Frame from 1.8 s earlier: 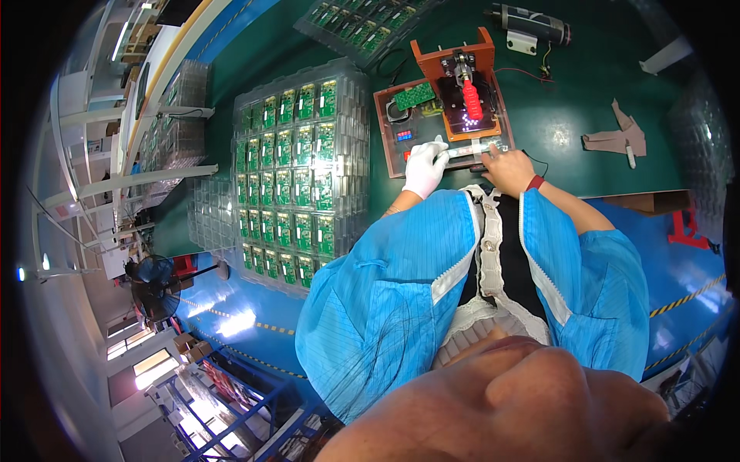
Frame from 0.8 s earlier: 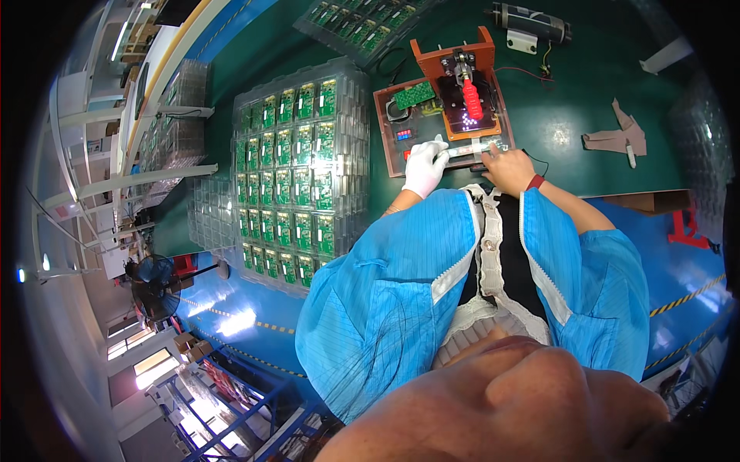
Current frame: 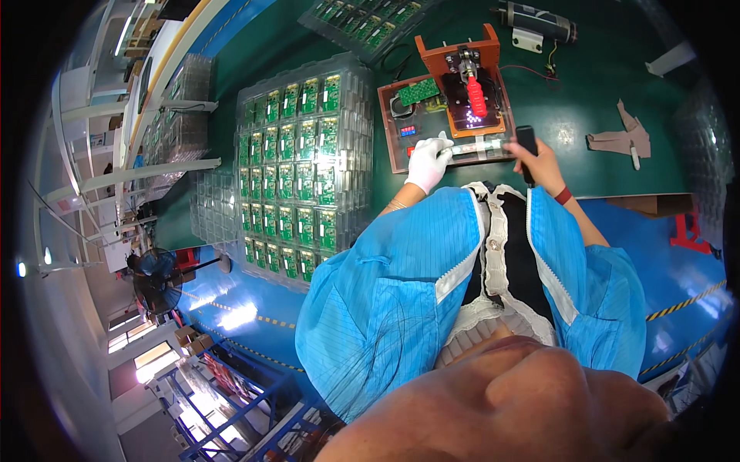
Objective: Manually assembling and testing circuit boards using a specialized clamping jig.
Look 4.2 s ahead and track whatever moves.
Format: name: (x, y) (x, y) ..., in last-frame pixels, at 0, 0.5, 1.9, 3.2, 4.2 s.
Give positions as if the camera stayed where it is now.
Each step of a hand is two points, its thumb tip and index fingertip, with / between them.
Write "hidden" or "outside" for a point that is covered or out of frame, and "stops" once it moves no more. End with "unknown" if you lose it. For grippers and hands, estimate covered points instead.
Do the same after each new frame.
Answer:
black corded handheld controller: (527, 150) (529, 158) (530, 159) (522, 161) (508, 156)
right hand: (511, 148)/(511, 144) (525, 142)/(514, 144) (527, 143)/(515, 145) (530, 138)/(507, 148) (514, 138)/(499, 151)

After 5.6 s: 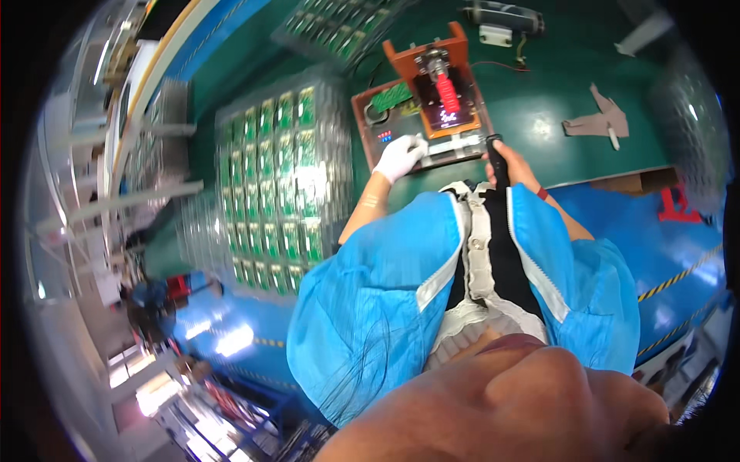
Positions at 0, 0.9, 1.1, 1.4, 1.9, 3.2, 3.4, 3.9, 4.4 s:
black corded handheld controller: (497, 159) (494, 162) (494, 160) (495, 162) (495, 160) (497, 160) (499, 157) (504, 134) (498, 138)
left hand: (422, 151)/(420, 150) (425, 153)/(423, 153) (423, 154)/(421, 154) (424, 155)/(423, 154) (424, 153)/(423, 153) (422, 154)/(421, 153) (422, 154)/(422, 152) (383, 158)/(383, 150) (380, 161)/(371, 148)
right hand: (495, 144)/(484, 159) (494, 149)/(482, 147) (492, 151)/(481, 144) (494, 153)/(483, 145) (495, 151)/(484, 145) (496, 143)/(482, 144) (501, 142)/(489, 140) (499, 146)/(502, 125) (494, 151)/(493, 129)

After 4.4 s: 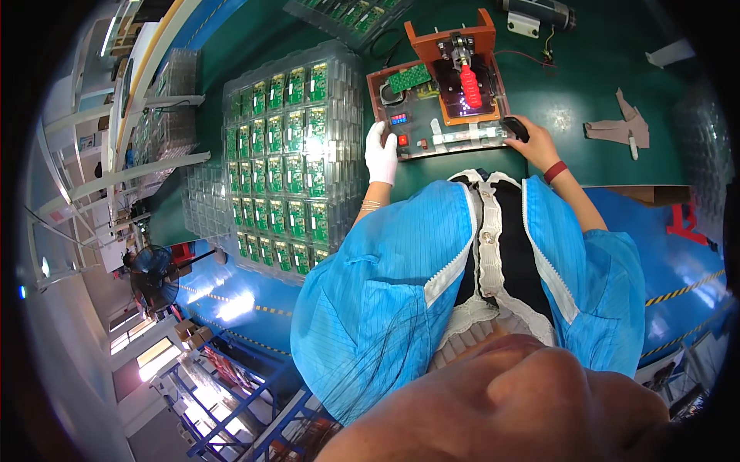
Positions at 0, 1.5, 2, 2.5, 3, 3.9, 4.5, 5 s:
black corded handheld controller: (516, 129) (538, 138) (510, 70) outside outside outside outside outside
red toggle clamp handle: (471, 88) (471, 88) (455, 79) (426, 3) (423, 4) outside outside (473, 0)
green circuit board: hidden hidden hidden (470, 108) (466, 106) (379, 130) (312, 156) (242, 119)
left hand: (391, 141)/(383, 127) (395, 145)/(374, 125) (391, 134)/(374, 119) (447, 120)/(449, 104) (457, 124)/(461, 115) (429, 141)/(436, 127) (309, 176)/(307, 160) (242, 136)/(240, 123)
right hand: (510, 142)/(511, 119) (523, 137)/(527, 128) (462, 111)/(460, 93) outside outside outside outside outside

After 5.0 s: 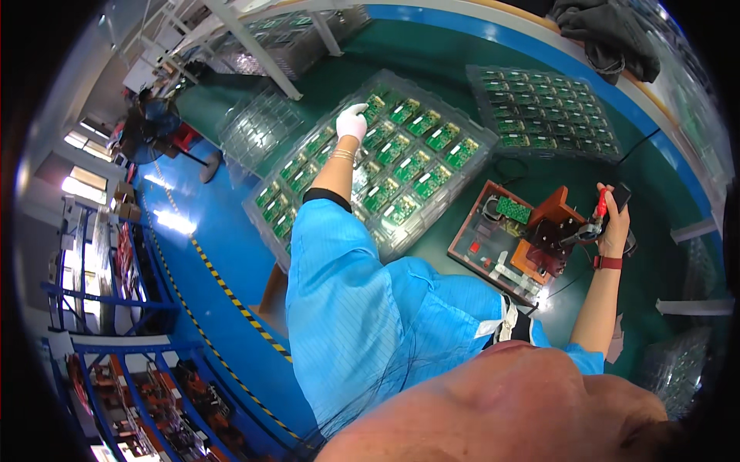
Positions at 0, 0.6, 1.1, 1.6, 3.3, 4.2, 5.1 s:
black corded handheld controller: (620, 198) (621, 200) (623, 203) (617, 195) hidden hidden (572, 277)
red toggle clamp handle: (601, 203) (604, 210) (605, 212) (600, 203) (579, 179) (580, 181) (563, 254)
green circuit board: hidden hidden (349, 112) (371, 90) (536, 269) (533, 264) hidden
left hand: (358, 117)/(366, 107) (370, 107)/(376, 99) (341, 122)/(341, 115) (372, 108)/(371, 97) (514, 273)/(521, 259) (507, 267)/(517, 256) (470, 241)/(478, 225)
right hand: (608, 194)/(606, 188) (610, 198)/(607, 192) (610, 201)/(608, 193) (611, 195)/(606, 187) (592, 178)/(587, 178) (593, 175)/(585, 175) (567, 270)/(573, 257)

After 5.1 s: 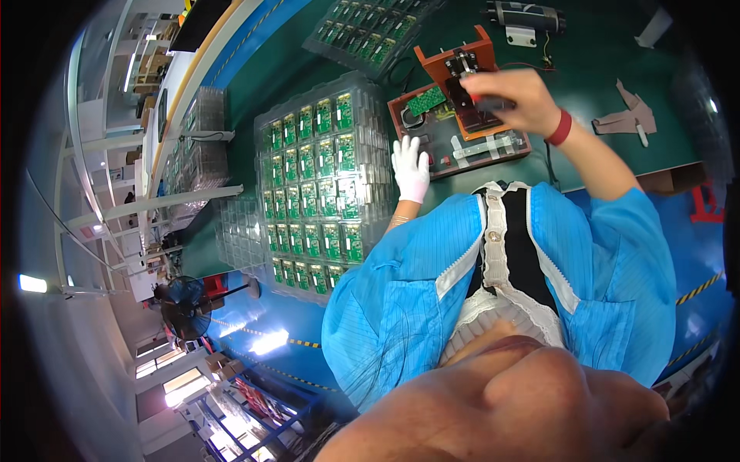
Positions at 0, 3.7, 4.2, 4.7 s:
black corded handheld controller: (497, 104) (528, 139) (550, 126) (542, 124)
right hand: (490, 103)/(471, 90) (524, 142)/(523, 139) (548, 118)/(543, 114) (542, 129)/(537, 112)

